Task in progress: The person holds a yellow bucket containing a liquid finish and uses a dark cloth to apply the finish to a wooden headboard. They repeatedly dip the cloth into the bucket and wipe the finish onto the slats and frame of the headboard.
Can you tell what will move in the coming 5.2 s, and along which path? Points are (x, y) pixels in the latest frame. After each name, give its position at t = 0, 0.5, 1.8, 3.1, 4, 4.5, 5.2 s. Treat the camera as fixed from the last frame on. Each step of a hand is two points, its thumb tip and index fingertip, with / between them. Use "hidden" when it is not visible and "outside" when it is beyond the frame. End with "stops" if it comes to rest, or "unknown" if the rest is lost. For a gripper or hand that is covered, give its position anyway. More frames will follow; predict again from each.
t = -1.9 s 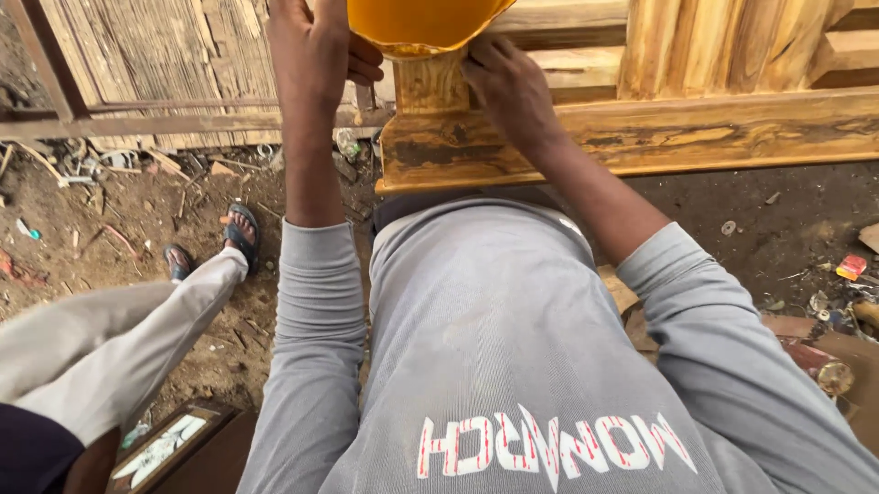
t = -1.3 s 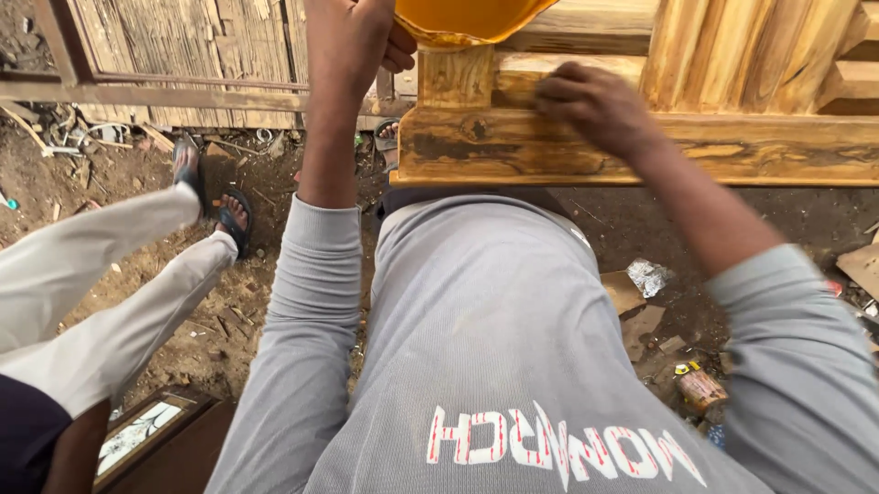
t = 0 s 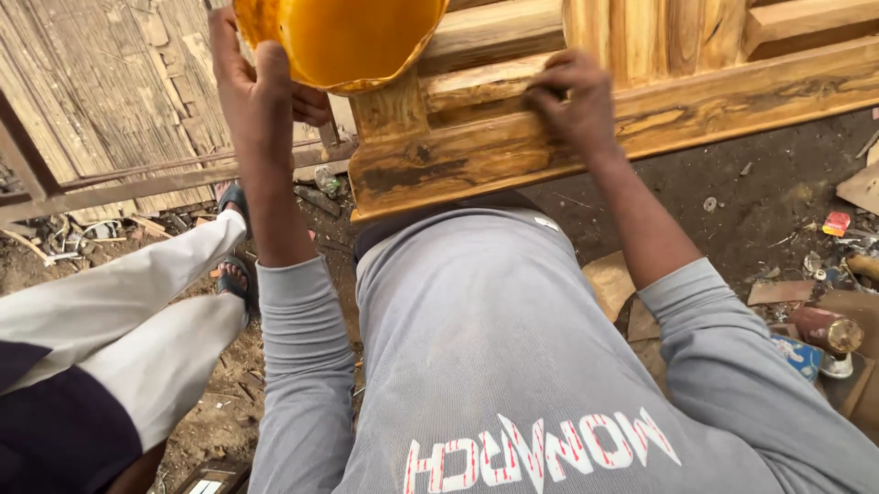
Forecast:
yellow plastic bucket: (343, 33) (347, 23) (349, 53) (341, 51) (353, 51) (363, 62) (333, 12)
small dark cloth: (538, 96) (549, 63) (547, 70) (423, 90) (430, 128) (498, 111) (526, 100)
left hand: (273, 45)/(253, 0) (275, 45)/(264, 11) (281, 40)/outside (273, 49)/outside (282, 40)/(255, 5) (286, 38)/(271, 25) (270, 49)/(243, 4)
right hand: (524, 91)/(533, 84) (538, 70)/(545, 70) (540, 66)/(541, 63) (440, 98)/(428, 89) (444, 120)/(438, 113) (489, 104)/(489, 104) (499, 89)/(492, 88)

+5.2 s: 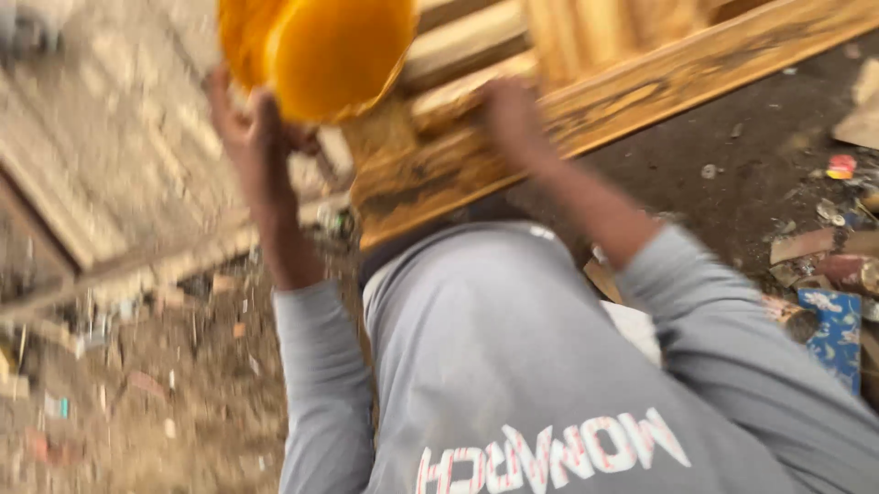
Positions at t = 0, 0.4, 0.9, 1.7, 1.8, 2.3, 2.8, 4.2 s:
yellow plastic bucket: (319, 48) (289, 32) (293, 32) (301, 31) (298, 27) (305, 25) (304, 27) (314, 22)
small dark cloth: (514, 97) (530, 87) (507, 81) (474, 73) (477, 71) (487, 67) (410, 107) (514, 83)
left hand: (267, 93)/(235, 57) (238, 98)/(204, 65) (241, 90)/(227, 58) (244, 86)/(235, 66) (242, 86)/(234, 69) (244, 84)/(239, 72) (246, 87)/(238, 75) (256, 96)/(232, 61)
right hand: (486, 92)/(479, 93) (520, 82)/(521, 87) (455, 106)/(440, 103) (479, 70)/(467, 72) (482, 87)/(465, 88) (489, 75)/(480, 73) (423, 121)/(401, 103) (518, 87)/(504, 74)

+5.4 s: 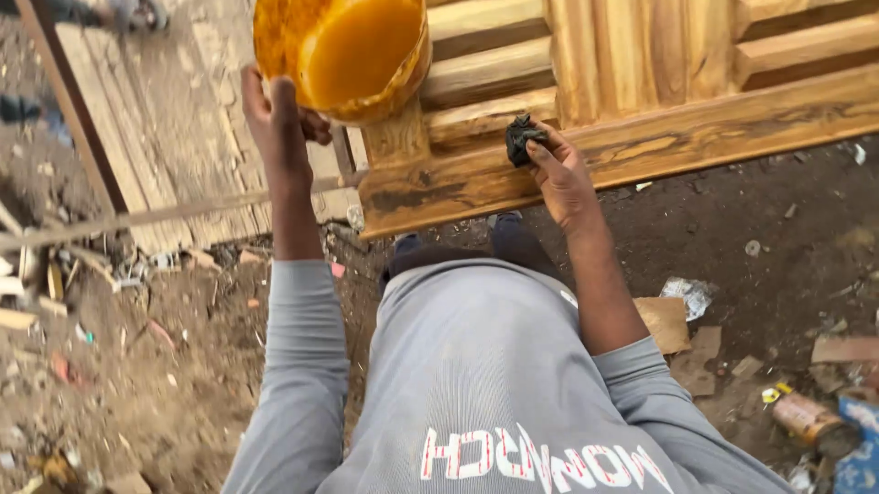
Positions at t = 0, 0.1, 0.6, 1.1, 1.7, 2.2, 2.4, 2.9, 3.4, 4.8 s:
yellow plastic bucket: (343, 48) (347, 53) (351, 67) (371, 78) (329, 53) (395, 61) (362, 43) (333, 27) (349, 24) (339, 22)
small dark cloth: (522, 140) (527, 139) (541, 154) (564, 91) (573, 96) (528, 88) (538, 114) (544, 129) (572, 127) (561, 129)
left hand: (284, 76)/(267, 59) (284, 76)/(261, 60) (277, 79)/(291, 74) (284, 78)/(293, 83) (277, 100)/(246, 95) (434, 30)/(401, 11) (374, 36)/(354, 20) (278, 80)/(276, 79) (297, 79)/(292, 77) (288, 71)/(273, 68)
right hand: (530, 146)/(526, 124) (537, 144)/(531, 121) (555, 159)/(539, 135) (571, 100)/(572, 79) (566, 99)/(572, 82) (522, 98)/(533, 87) (528, 123)/(539, 95) (542, 144)/(542, 124) (571, 146)/(566, 119) (583, 134)/(562, 118)

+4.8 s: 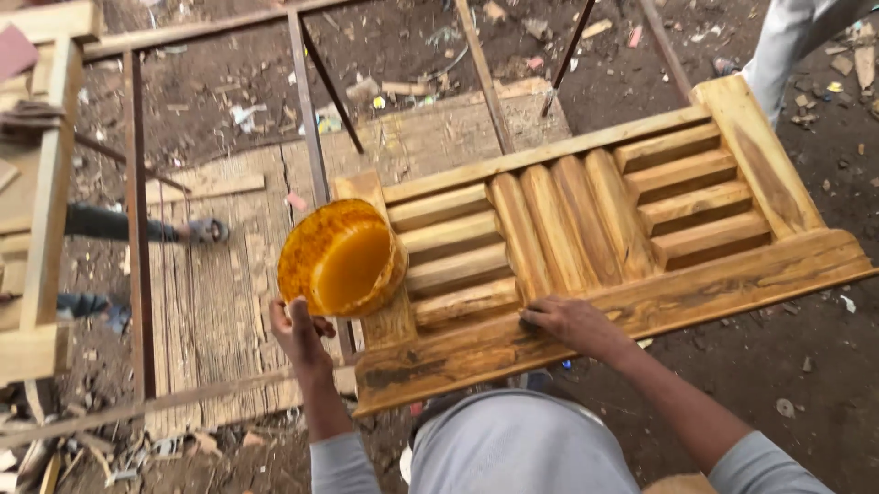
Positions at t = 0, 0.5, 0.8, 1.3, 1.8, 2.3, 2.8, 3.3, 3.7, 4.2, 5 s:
yellow plastic bucket: (342, 259) (342, 260) (342, 261) (340, 262) (339, 264) (334, 267) (328, 271) (329, 269) (339, 262) stops
small dark cloth: (526, 320) (527, 315) (525, 320) (520, 322) (515, 316) (514, 316) (512, 311) (509, 319) (509, 317) (506, 314) (514, 298)
left hand: (300, 298)/(292, 292) (301, 301)/(286, 295) (299, 299)/(291, 294) (297, 303)/(282, 294) (297, 305)/(277, 297) (289, 302)/(267, 303) (291, 294)/(287, 288) (286, 304)/(283, 291) (298, 303)/(294, 301) (295, 301)/(280, 294) (298, 299)/(292, 294)
right hand: (545, 323)/(525, 311) (530, 323)/(525, 304) (528, 341)/(520, 306) (511, 337)/(516, 308) (508, 328)/(512, 305) (520, 318)/(508, 307) (499, 321)/(504, 309) (500, 327)/(505, 312) (510, 318)/(507, 304) (504, 323)/(505, 308) (513, 301)/(516, 285)

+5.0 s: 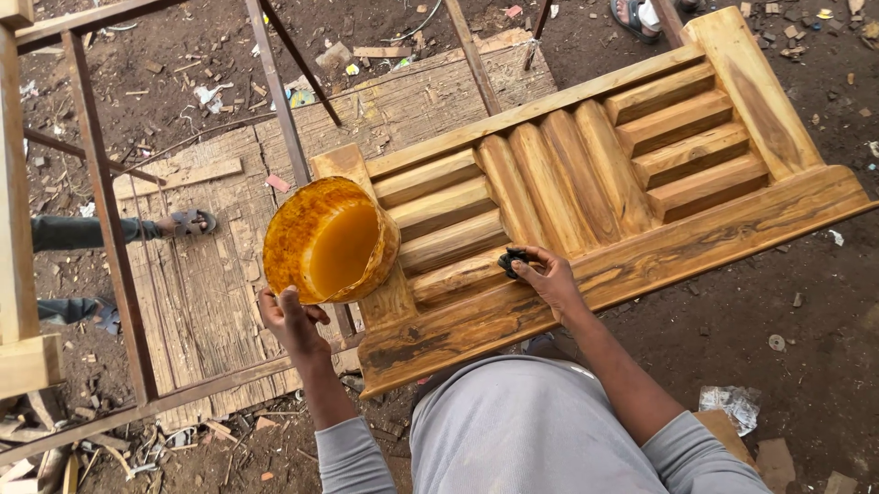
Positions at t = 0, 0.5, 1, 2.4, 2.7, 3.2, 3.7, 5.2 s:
yellow plastic bucket: (331, 242) (330, 241) (331, 241) (330, 243) (328, 244) (324, 249) (312, 253) (323, 252)
small dark cloth: (514, 262) (497, 263) (506, 259) (476, 282) (461, 270) (399, 247) (338, 279) (360, 283)
left hand: (291, 285)/(283, 280) (293, 286)/(286, 284) (293, 287)/(278, 282) (291, 291)/(285, 288) (291, 294)/(287, 292) (285, 297)/(276, 291) (278, 303)/(270, 299) (289, 287)/(278, 277)
right hand: (513, 265)/(515, 249) (502, 272)/(501, 253) (515, 261)/(498, 258) (479, 288)/(471, 265) (472, 267)/(455, 251) (394, 255)/(387, 225) (345, 290)/(326, 283) (374, 282)/(352, 280)

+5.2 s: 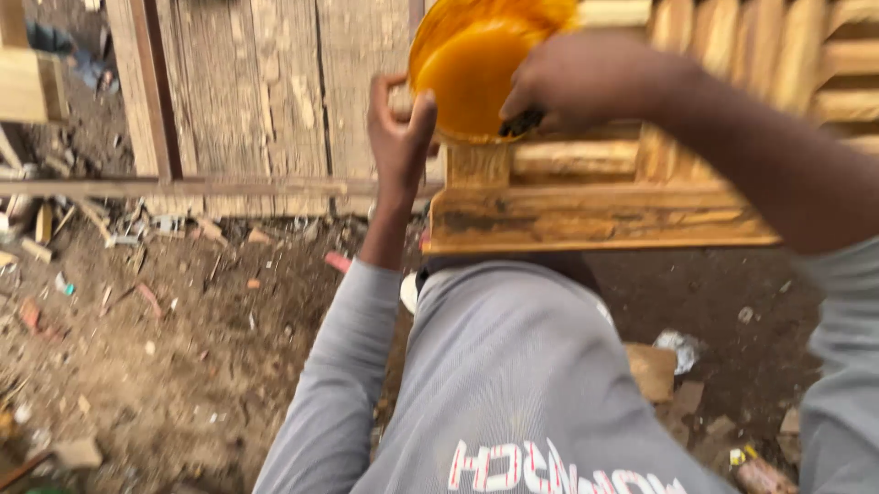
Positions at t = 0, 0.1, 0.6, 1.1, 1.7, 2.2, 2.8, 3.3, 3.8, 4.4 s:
yellow plastic bucket: (483, 66) (481, 81) (497, 67) (503, 70) (490, 80) (496, 84) (450, 86) (354, 161) (339, 174) (336, 168)
small dark cloth: (521, 123) (525, 120) (474, 61) (477, 66) (490, 63) (662, 92) (606, 107) (601, 123) (565, 127) (522, 133)
left hand: (429, 96)/(410, 77) (433, 90)/(418, 72) (425, 86)/(411, 67) (434, 83)/(420, 64) (427, 86)/(413, 65) (423, 87)/(415, 70) (386, 126)/(388, 102) (318, 225)/(313, 202) (312, 245)/(304, 221) (308, 239)/(296, 222)
right hand: (542, 130)/(509, 116) (539, 138)/(510, 120) (487, 77)/(479, 62) (495, 66)/(480, 65) (511, 71)/(489, 48) (657, 108)/(664, 86) (596, 122)/(589, 121) (591, 131)/(587, 126) unknown

